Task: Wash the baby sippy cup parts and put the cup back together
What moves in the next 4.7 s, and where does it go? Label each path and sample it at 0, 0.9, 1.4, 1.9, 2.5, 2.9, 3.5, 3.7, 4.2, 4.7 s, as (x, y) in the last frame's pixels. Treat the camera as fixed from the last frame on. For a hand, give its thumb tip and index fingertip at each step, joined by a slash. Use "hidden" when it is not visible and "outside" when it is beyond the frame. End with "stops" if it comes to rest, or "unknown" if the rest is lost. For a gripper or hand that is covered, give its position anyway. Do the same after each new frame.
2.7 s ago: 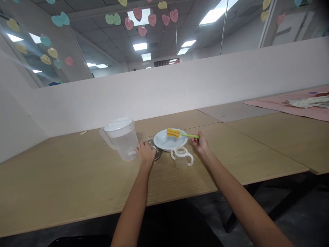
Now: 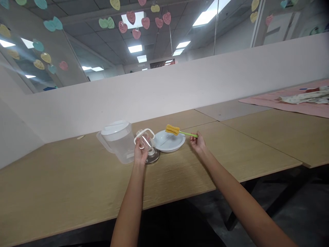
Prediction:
yellow sponge brush with green handle: (180, 132) (178, 139) (188, 129) (189, 133) (181, 132) (181, 133) (188, 146) stops
clear sippy cup body with white handles: (145, 141) (159, 144) (151, 145) (152, 143) (174, 152) (177, 154) (175, 158) stops
thin wire straw brush: (166, 141) (166, 141) (166, 141) (166, 141) (166, 141) (166, 141) (166, 141) (160, 136) (168, 139) (160, 138)
left hand: (140, 137)/(142, 137) (165, 148)/(170, 141) (158, 145)/(162, 137) (156, 141)/(150, 134) (179, 156)/(176, 145) (180, 157)/(176, 145) (158, 150)/(156, 143) (147, 148)/(148, 146) (150, 151)/(148, 154) (147, 152)/(149, 150)
right hand: (198, 131)/(195, 134) (188, 128)/(187, 134) (205, 132)/(202, 134) (194, 136)/(193, 136) (189, 142)/(189, 143) (189, 139)/(190, 141) (178, 131)/(180, 133) (176, 131)/(179, 133) (177, 125)/(177, 125) (170, 129)/(170, 129)

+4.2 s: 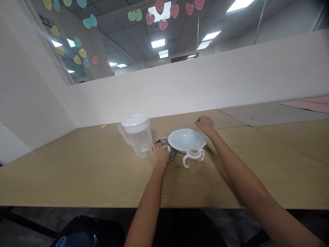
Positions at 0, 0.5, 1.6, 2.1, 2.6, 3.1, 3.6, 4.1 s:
thin wire straw brush: (196, 137) (192, 135) (180, 119) (169, 129) (170, 130) (168, 131) hidden hidden
left hand: (165, 147)/(162, 149) (162, 147)/(164, 145) (177, 141)/(177, 139) stops
right hand: (197, 123)/(197, 123) (190, 127)/(189, 127) (176, 115)/(178, 125) (170, 124)/(173, 132) (174, 122)/(176, 128) (170, 132)/(176, 140) (168, 139)/(179, 145) (165, 135)/(171, 142)

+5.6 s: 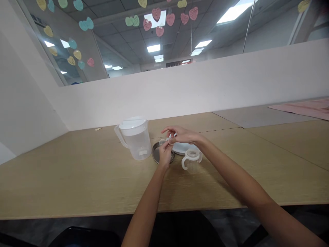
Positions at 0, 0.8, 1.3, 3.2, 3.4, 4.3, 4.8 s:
thin wire straw brush: hidden hidden (189, 113) (182, 139) stops
clear silicone nipple with straw: (171, 139) (170, 140) (172, 142) (186, 144) (185, 141) (184, 139) (175, 139)
white screw collar ring: hidden hidden hidden hidden hidden (159, 142) (173, 139)
right hand: (169, 143)/(162, 134) (165, 125)/(166, 130) (197, 103)/(197, 105) (191, 147)/(188, 149) (186, 142)/(186, 145) (189, 147)/(181, 141) (173, 147)/(168, 137)

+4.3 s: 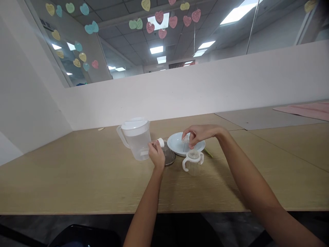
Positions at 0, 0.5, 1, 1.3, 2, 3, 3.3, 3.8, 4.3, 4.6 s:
clear sippy cup body with white handles: (193, 163) (193, 163) (193, 163) (193, 163) (187, 163) (184, 163) (185, 162) (185, 160) (183, 158) (183, 157)
clear silicone nipple with straw: (186, 140) (176, 140) (180, 140) (182, 140) (189, 139) (188, 147) stops
white screw collar ring: (161, 143) (174, 140) (173, 147) (175, 151) (192, 138) (189, 151) (188, 155) stops
left hand: (157, 142)/(158, 144) (172, 146)/(172, 142) (172, 149)/(175, 148) (173, 151)/(175, 150) (190, 161)/(185, 144) (190, 161)/(182, 142) (193, 162)/(184, 144) (191, 162)/(180, 144) (191, 162)/(181, 143) (192, 161)/(186, 149)
right hand: (191, 148)/(183, 142) (175, 147)/(170, 138) (175, 151)/(177, 150) (178, 154)/(179, 154) (195, 140)/(188, 138) unknown

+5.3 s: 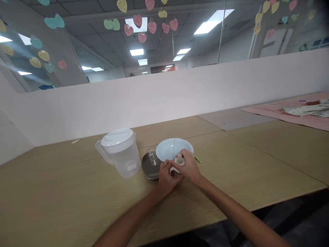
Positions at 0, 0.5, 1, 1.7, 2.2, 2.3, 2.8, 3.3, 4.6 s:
clear dome cap: (152, 156) (152, 156) (153, 160) (153, 158) (181, 159) (181, 161) (181, 158) stops
left hand: (183, 173)/(178, 168) (186, 176)/(180, 164) (155, 158)/(157, 152) (156, 157)/(152, 156) (186, 162)/(185, 154) (186, 164)/(185, 153) (185, 167)/(178, 151) (185, 166)/(178, 151) (185, 165)/(180, 153)
right hand: (171, 160)/(180, 161) (179, 161)/(179, 162) (178, 163)/(178, 162) (176, 168)/(176, 162) (176, 169)/(179, 150) (176, 169)/(178, 150) (177, 165)/(181, 158) (178, 164)/(182, 159) (179, 165)/(182, 161)

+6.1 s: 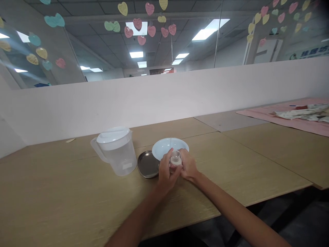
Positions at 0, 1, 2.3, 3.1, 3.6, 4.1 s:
clear dome cap: (176, 156) (178, 157) (189, 150) (188, 151) (187, 151) (176, 160)
left hand: (179, 166)/(172, 150) (182, 169)/(172, 151) (182, 169)/(174, 150) (182, 168)/(178, 153) stops
right hand: (172, 165)/(175, 157) (178, 162)/(178, 151) (188, 158)/(192, 146) (180, 156)/(175, 157) (182, 156)/(178, 158) (176, 163)/(173, 158)

